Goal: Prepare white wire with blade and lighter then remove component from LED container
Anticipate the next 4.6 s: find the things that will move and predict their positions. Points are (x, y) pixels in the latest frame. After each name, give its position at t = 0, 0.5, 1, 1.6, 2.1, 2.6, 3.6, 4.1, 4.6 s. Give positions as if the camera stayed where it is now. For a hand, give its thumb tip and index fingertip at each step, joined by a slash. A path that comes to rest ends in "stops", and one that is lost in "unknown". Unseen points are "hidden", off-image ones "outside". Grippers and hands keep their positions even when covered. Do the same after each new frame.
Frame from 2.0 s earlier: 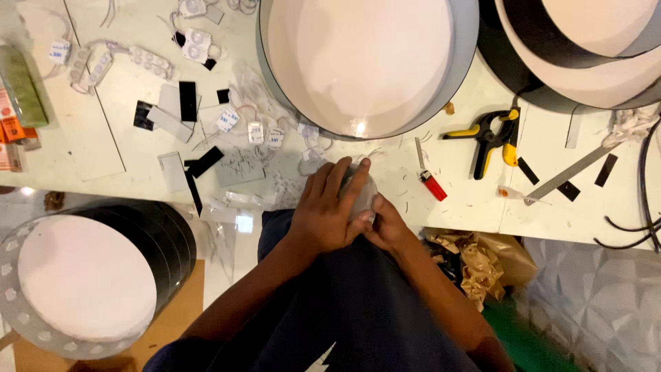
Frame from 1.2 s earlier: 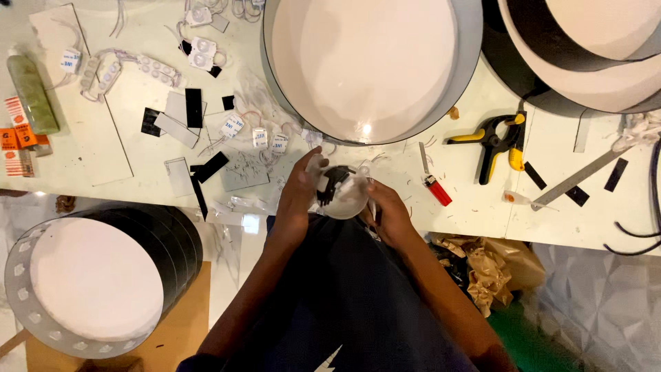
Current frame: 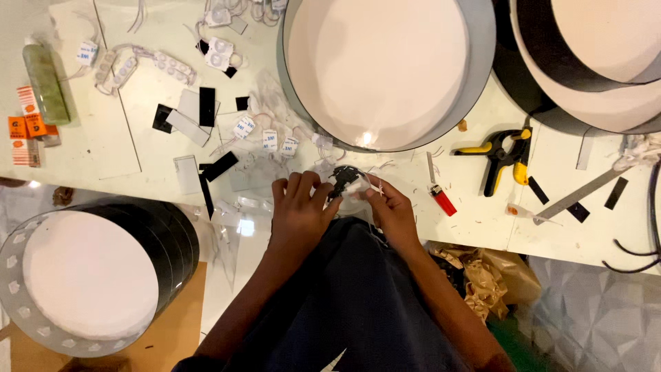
small clear round container of black sleeves: (348, 186) (345, 185) (346, 186) (350, 186) (348, 186) (349, 187) (334, 188) (256, 160) (227, 157)
white LED module with wires: (362, 184) (359, 186) (360, 185) (362, 186) (362, 187) (364, 187) (361, 182) (378, 187) (381, 189)
left hand: (340, 195)/(330, 189) (327, 191)/(325, 195) (327, 190)/(327, 191) (333, 192)/(338, 186) (337, 187)/(332, 192) (335, 185)/(340, 190) (315, 184)/(319, 198) (244, 172)/(250, 183) (237, 167)/(235, 177)

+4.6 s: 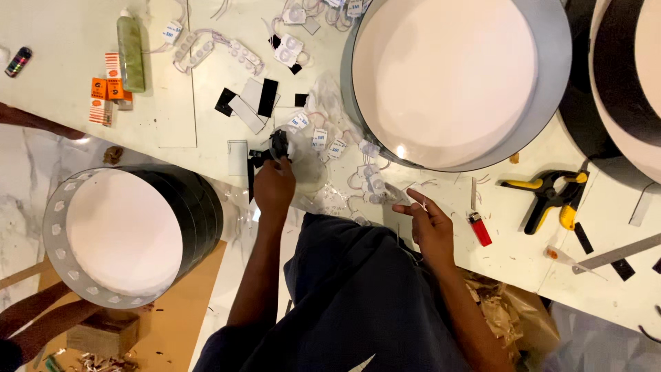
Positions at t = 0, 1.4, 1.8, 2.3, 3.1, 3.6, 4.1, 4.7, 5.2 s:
small clear round container of black sleeves: (280, 149) (286, 145) (293, 137) (297, 139) (293, 165) (326, 172) stops
white LED module with wires: (423, 207) (427, 209) (431, 207) (508, 223) (497, 244) (460, 259) (475, 272) (520, 269) (497, 272)
left hand: (285, 160)/(281, 169) (311, 155)/(269, 150) (316, 144)/(270, 144) (295, 132)/(278, 133) (284, 155)/(268, 152) (421, 224)/(431, 212) (445, 229)/(441, 239) (451, 239)/(467, 226) (481, 253)/(480, 259)
right hand: (416, 206)/(409, 189) (418, 205)/(410, 190) (423, 205)/(415, 190) (530, 208)/(513, 192) (505, 221)/(502, 215) (458, 243)/(457, 242) (486, 256)/(494, 260) (510, 257)/(514, 262) (478, 271)/(472, 270)

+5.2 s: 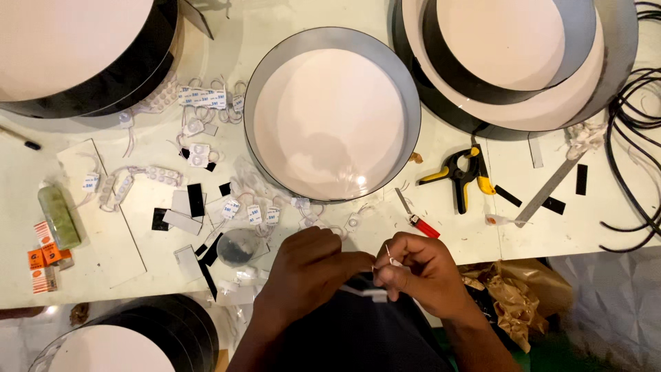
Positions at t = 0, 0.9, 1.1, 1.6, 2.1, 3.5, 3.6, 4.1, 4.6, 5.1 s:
white LED module with wires: (397, 265) (424, 270) (425, 272) (429, 275) (436, 276) stops
left hand: (362, 257)/(368, 262) (359, 256)/(384, 243) (359, 257)/(371, 233) (349, 239)/(364, 226) (352, 248)/(361, 232) (390, 270)/(387, 253) (388, 264)/(389, 257) (382, 260)/(383, 262) stops
right hand: (381, 270)/(380, 271) (391, 261)/(395, 269) (391, 263)/(395, 273) (394, 264)/(396, 269) (400, 265)/(405, 271) (405, 261)/(404, 266) (405, 262)/(404, 268) (404, 270)/(404, 278) (403, 273)/(403, 275) (400, 270)/(402, 269)

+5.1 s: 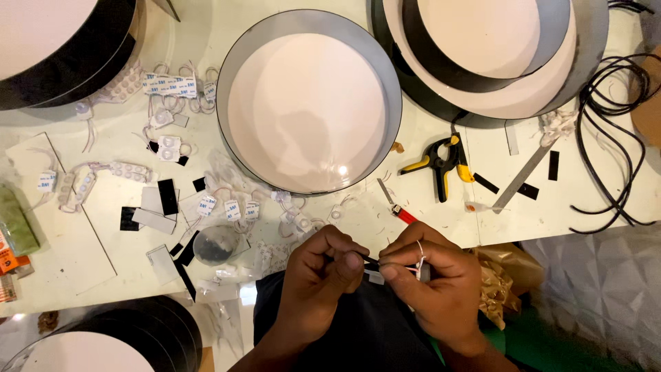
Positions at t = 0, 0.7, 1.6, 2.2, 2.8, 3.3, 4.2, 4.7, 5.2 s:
white LED module with wires: (421, 271) (418, 271) (417, 271) (418, 268) (405, 260) (391, 270) (396, 264) (399, 258) (390, 260)
short black heat-shrink sleeve: (370, 260) (369, 259) (369, 268) (377, 273) hidden hidden (370, 263) (373, 256) (367, 264)
left hand: (358, 257)/(358, 261) (357, 256)/(357, 258) (357, 266)/(361, 266) (365, 269)/(370, 269) (370, 267)/(369, 271) (378, 272)/(375, 270) (361, 261)/(360, 268) (334, 251)/(334, 236) (345, 256)/(346, 261)
right hand: (380, 266)/(382, 265) (379, 267)/(380, 264) (375, 270)/(379, 272) (402, 265)/(395, 269) (399, 259)/(396, 271) (438, 274)/(383, 235) (385, 262)/(385, 268) (380, 259)/(378, 254) (373, 268)/(379, 258)

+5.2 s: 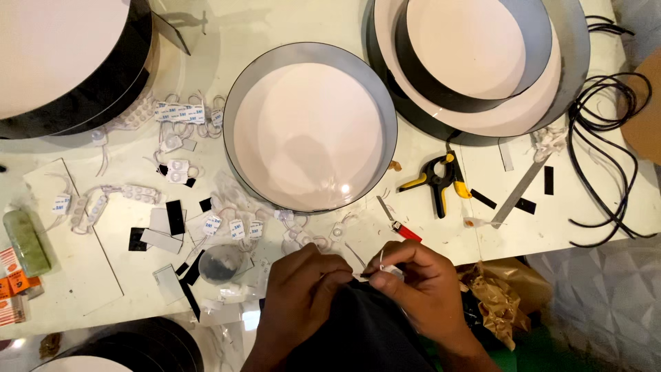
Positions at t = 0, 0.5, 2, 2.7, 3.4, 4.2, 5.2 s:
white LED module with wires: (388, 271) (377, 296) (387, 282) (401, 287) (392, 287) (389, 285) (384, 286)
left hand: (346, 267)/(347, 273) (356, 297)/(364, 294) (346, 272)/(347, 281) (313, 266)/(341, 249) (376, 293)/(372, 282) (372, 291)/(364, 289) (350, 274)/(343, 292)
right hand: (372, 279)/(379, 269) (357, 307)/(369, 304) (355, 285)/(358, 284) (375, 293)/(382, 293) (384, 285)/(380, 286) (375, 289)/(369, 268) (377, 291)/(374, 287)

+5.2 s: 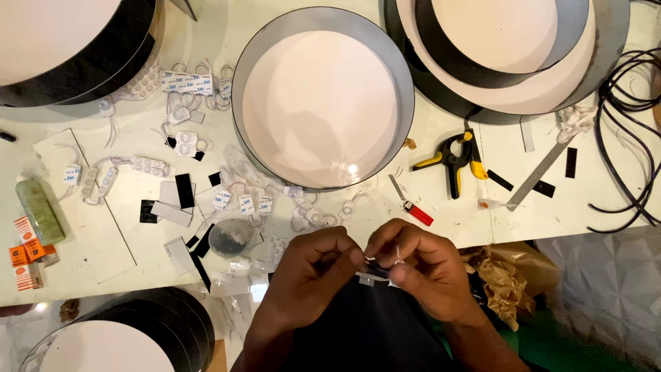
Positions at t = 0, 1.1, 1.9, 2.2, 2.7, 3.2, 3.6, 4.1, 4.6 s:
white LED module with wires: (399, 266) (402, 263) (407, 266) (408, 268) (408, 271) (416, 269) stops
left hand: (364, 253)/(355, 271) (349, 238)/(364, 230) (358, 249)/(372, 253) (342, 248)/(371, 253) (364, 259)/(368, 264) (345, 242)/(357, 252) (361, 251)/(369, 254) stops
right hand: (392, 270)/(388, 267) (381, 259)/(378, 258) (376, 265)/(376, 270) (374, 269)/(374, 273) (368, 272)/(378, 288) (375, 266)/(378, 271) (380, 266)/(382, 268) (379, 268)/(380, 269) (379, 269)/(383, 274)

